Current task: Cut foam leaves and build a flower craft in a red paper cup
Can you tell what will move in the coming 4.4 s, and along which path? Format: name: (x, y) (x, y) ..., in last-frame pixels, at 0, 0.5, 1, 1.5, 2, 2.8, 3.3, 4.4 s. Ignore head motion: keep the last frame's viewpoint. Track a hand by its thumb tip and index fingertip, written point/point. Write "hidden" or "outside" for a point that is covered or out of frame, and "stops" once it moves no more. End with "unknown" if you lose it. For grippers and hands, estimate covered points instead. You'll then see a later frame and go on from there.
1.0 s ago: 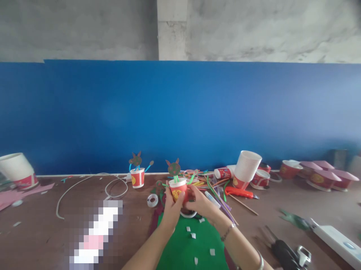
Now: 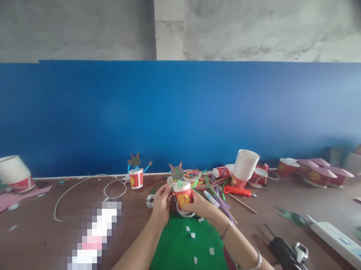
red paper cup with foam flower and green stems: (183, 195) (182, 196) (180, 200) (180, 208) (182, 213) (177, 208) (177, 205) (184, 188)
left hand: (172, 185)/(173, 186) (170, 186)/(170, 185) (168, 184)/(168, 184) (172, 185)/(172, 186) (179, 189)/(178, 191) (172, 186)/(172, 186) (169, 185)/(169, 186) (187, 198)/(179, 181)
right hand: (184, 209)/(182, 196) (184, 209)/(182, 197) (183, 214)/(182, 200) (191, 181)/(189, 185) (188, 189)/(188, 194) (187, 186)/(185, 177) (179, 202)/(178, 192) (180, 192)/(182, 187)

